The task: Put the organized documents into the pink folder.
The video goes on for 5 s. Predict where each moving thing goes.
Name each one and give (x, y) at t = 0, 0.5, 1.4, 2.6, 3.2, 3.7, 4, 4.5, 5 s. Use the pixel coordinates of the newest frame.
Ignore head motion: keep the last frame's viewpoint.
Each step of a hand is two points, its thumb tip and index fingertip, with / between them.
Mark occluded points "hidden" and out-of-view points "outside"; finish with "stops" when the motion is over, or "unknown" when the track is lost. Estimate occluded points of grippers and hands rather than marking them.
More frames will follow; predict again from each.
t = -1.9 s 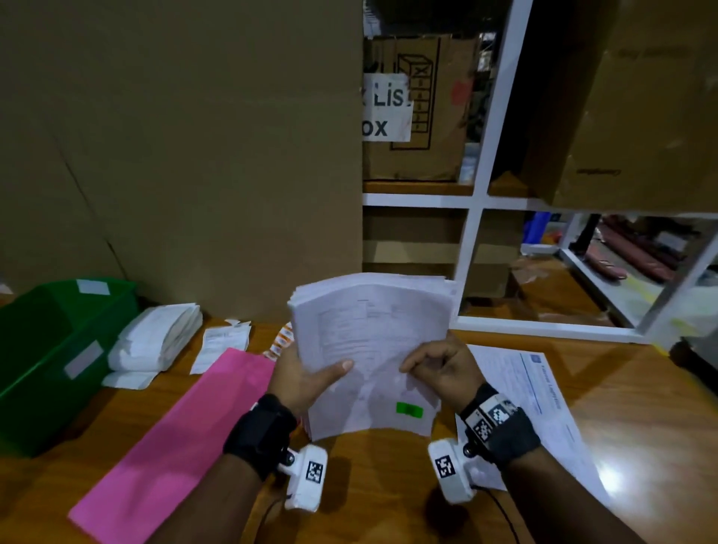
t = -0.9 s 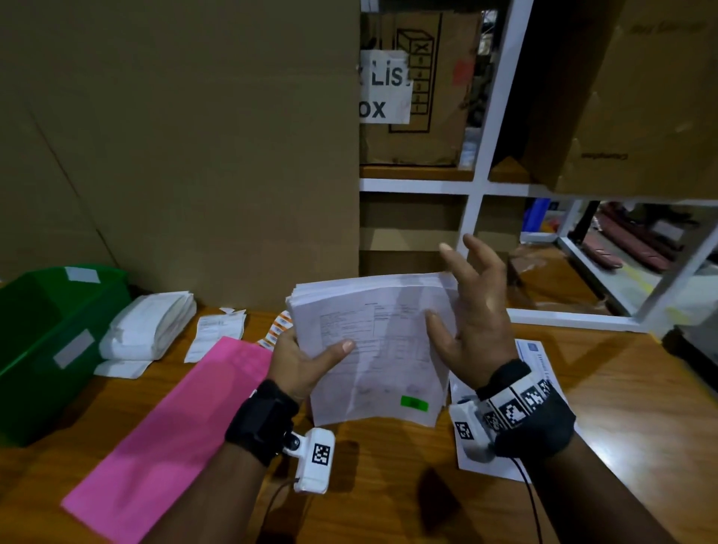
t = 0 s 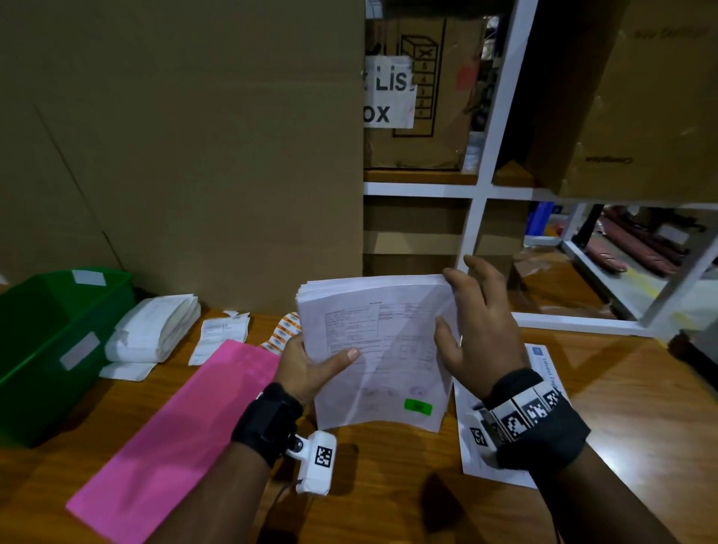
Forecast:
stack of white documents: (379, 350) (382, 350) (385, 358) (372, 425) (378, 430) (390, 434) (390, 434) (369, 429) (370, 441)
printed form with blue logo: (525, 402) (525, 402) (525, 402) (525, 402) (525, 402) (539, 410) (523, 371) (388, 428) (339, 440)
left hand: (355, 351)/(345, 325) (353, 357)/(337, 337) (353, 352)/(346, 329) (335, 440)/(349, 417) (340, 442)/(357, 423) (350, 450)/(366, 430) (347, 458)/(360, 436) (346, 451)/(345, 437) (346, 433)/(326, 409)
right hand: (436, 326)/(446, 275) (335, 357)/(332, 285) (445, 326)/(492, 265) (416, 459)/(412, 441) (446, 474)/(441, 440) (475, 445)/(476, 429) (480, 393)/(462, 382) (350, 511)/(334, 468) (406, 445)/(426, 412)

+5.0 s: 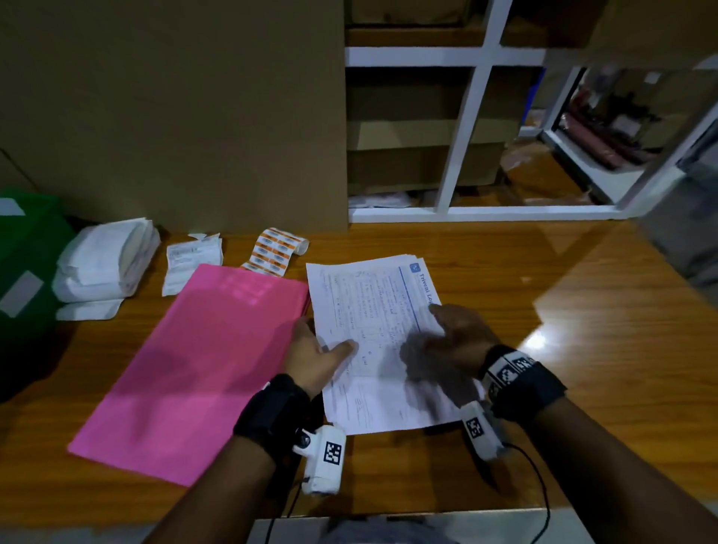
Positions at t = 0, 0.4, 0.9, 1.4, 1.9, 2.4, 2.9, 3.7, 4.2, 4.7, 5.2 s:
stack of white documents: (378, 343) (386, 328) (418, 227) (407, 253) (408, 336) (407, 333) (393, 348) (395, 356) (416, 361) (436, 353) (417, 328)
printed form with blue logo: (379, 342) (392, 323) (432, 217) (419, 243) (418, 328) (422, 326) (414, 342) (377, 367) (401, 375) (441, 369) (428, 342)
pink plastic folder: (196, 367) (196, 367) (196, 367) (196, 367) (196, 367) (196, 367) (196, 367) (196, 367) (196, 367) (208, 364) (234, 367)
left hand: (356, 339)/(329, 320) (365, 333)/(361, 315) (378, 256)/(372, 229) (376, 268)/(368, 252) (356, 333)/(364, 297) (358, 330)/(363, 297) (340, 338)/(334, 314) (269, 379)/(262, 363) (261, 377)/(261, 377) (271, 373)/(266, 375) (281, 363)/(275, 378)
right hand: (416, 342)/(426, 310) (418, 327)/(415, 301) (454, 254)/(444, 254) (443, 262)/(433, 260) (441, 335)/(434, 324) (444, 344)/(432, 327) (435, 349)/(415, 330) (418, 397)/(403, 370) (430, 412)/(428, 382) (452, 407)/(451, 379) (437, 384)/(434, 355)

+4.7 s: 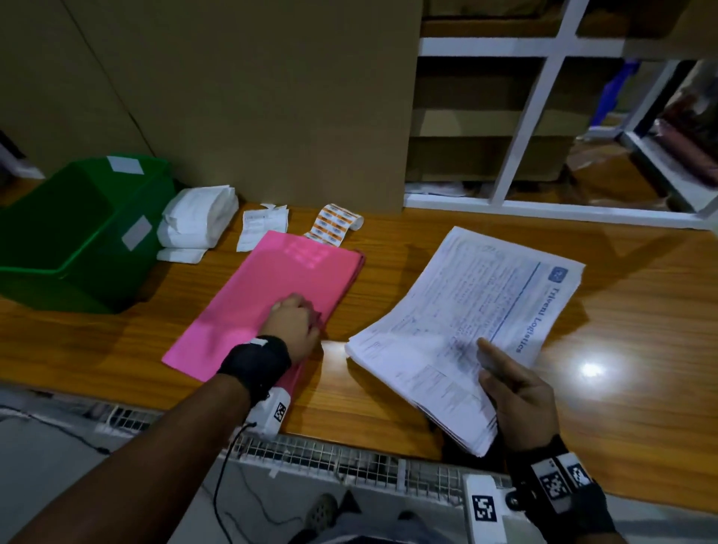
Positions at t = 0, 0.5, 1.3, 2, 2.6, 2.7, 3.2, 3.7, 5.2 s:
stack of white documents: (471, 325) (456, 297) (410, 331) (400, 342) (397, 338) (395, 335) (396, 330) (390, 331) (384, 318)
printed form with blue logo: (471, 325) (456, 297) (410, 331) (400, 342) (397, 338) (395, 335) (396, 330) (390, 331) (384, 318)
pink plastic folder: (269, 307) (290, 311) (293, 301) (289, 287) (297, 292) (298, 290) (292, 290) (290, 288) (278, 278)
left hand: (319, 322)/(314, 325) (329, 314)/(322, 324) (337, 308)/(341, 317) (348, 322)/(359, 291) (377, 283)/(359, 272) (380, 284)/(360, 268) (352, 272)/(369, 263) (356, 264)/(375, 246) (362, 231)/(364, 222)
right hand: (480, 376)/(481, 347) (468, 350)/(467, 321) (423, 360)/(421, 334) (407, 375)/(401, 354) (406, 363)/(398, 344) (407, 361)/(398, 341) (449, 270)/(444, 263) (413, 263)/(401, 261) (392, 247)/(364, 244)

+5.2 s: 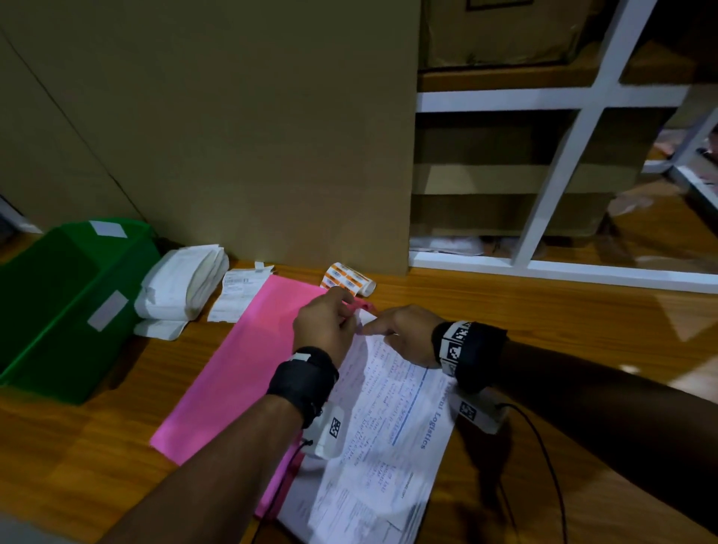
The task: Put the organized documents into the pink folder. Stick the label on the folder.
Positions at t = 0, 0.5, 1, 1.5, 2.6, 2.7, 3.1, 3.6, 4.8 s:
stack of white documents: (379, 426) (368, 427) (356, 456) (352, 461) (339, 452) (339, 444) (329, 468) (349, 458) (321, 432)
printed form with blue logo: (379, 426) (368, 427) (356, 456) (352, 461) (350, 434) (351, 427) (338, 452) (354, 445) (333, 419)
pink plastic folder: (252, 376) (257, 360) (269, 367) (264, 372) (240, 414) (239, 413) (252, 408) (260, 419) (275, 385)
left hand: (353, 314)/(356, 303) (350, 328)/(356, 316) (328, 368)/(346, 346) (323, 388)/(337, 368) (275, 480)/(307, 500) (285, 464)/(313, 466) (333, 381)/(358, 357) (347, 366)/(366, 330) (263, 454)/(297, 441)
right hand: (390, 333)/(356, 327) (377, 335)/(363, 316) (430, 400)/(421, 391) (368, 477)/(375, 444) (327, 493)/(308, 468) (325, 492)/(309, 469) (324, 496)/(310, 480) (395, 395)/(380, 386) (313, 467)/(303, 461)

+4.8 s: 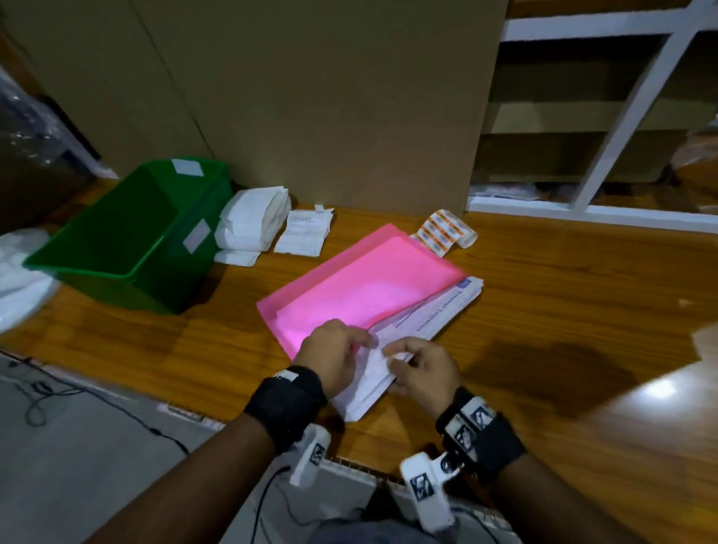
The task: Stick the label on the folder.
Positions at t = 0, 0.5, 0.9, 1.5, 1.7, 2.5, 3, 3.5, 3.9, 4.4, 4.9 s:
stack of white documents: (398, 334) (419, 320) (426, 311) (420, 302) (409, 303) (437, 269) (389, 322) (406, 313) (394, 327) (348, 307) (358, 292)
pink plastic folder: (357, 294) (349, 297) (346, 296) (346, 298) (344, 292) (353, 284) (362, 291) (352, 297) (338, 302) (340, 300) (349, 289)
left hand: (349, 348)/(376, 342) (361, 357)/(386, 358) (362, 360)/(387, 365) (365, 351)/(384, 349) (384, 320)/(403, 307) (425, 281)/(426, 271) (355, 353)/(368, 348) (364, 358)/(380, 355) (347, 356)/(364, 348) (375, 386)/(366, 340) (379, 343)/(381, 335)
right hand: (391, 362)/(384, 356) (370, 367)/(362, 366) (378, 375)/(367, 375) (376, 341)/(382, 334) (409, 299)/(404, 285) (422, 300)/(417, 297) (407, 297)/(407, 297) (367, 369)/(365, 365) (360, 374)/(371, 370) (427, 336)/(425, 331) (446, 270)/(440, 270)

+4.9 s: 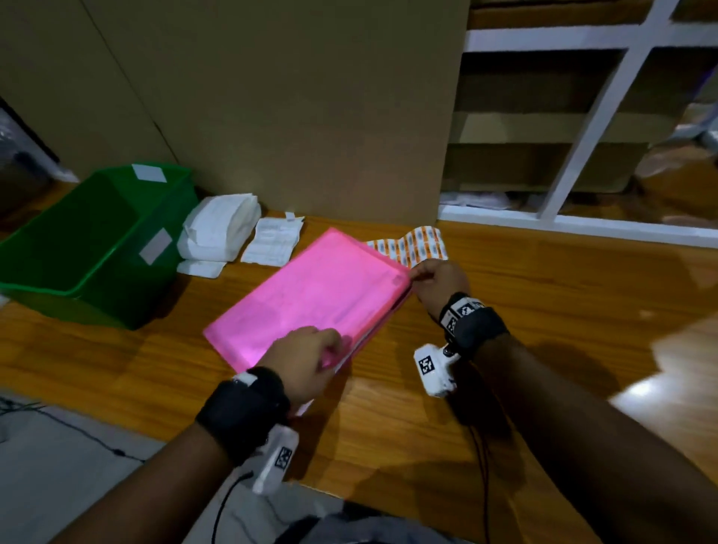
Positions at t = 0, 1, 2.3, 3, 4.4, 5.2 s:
stack of white documents: (320, 308) (326, 336) (341, 344) (329, 328) stops
pink plastic folder: (312, 305) (323, 329) (338, 338) (326, 328) stops
left hand: (339, 363)/(343, 353) (411, 272)/(409, 277) (398, 295)/(402, 274) (383, 409)/(383, 405) (405, 364)/(383, 365) (385, 356)/(377, 375)
right hand: (413, 284)/(407, 284) (430, 269)/(428, 270) (424, 381)/(425, 366) (429, 356)/(419, 352) (410, 390)/(406, 387) (401, 363)/(401, 366)

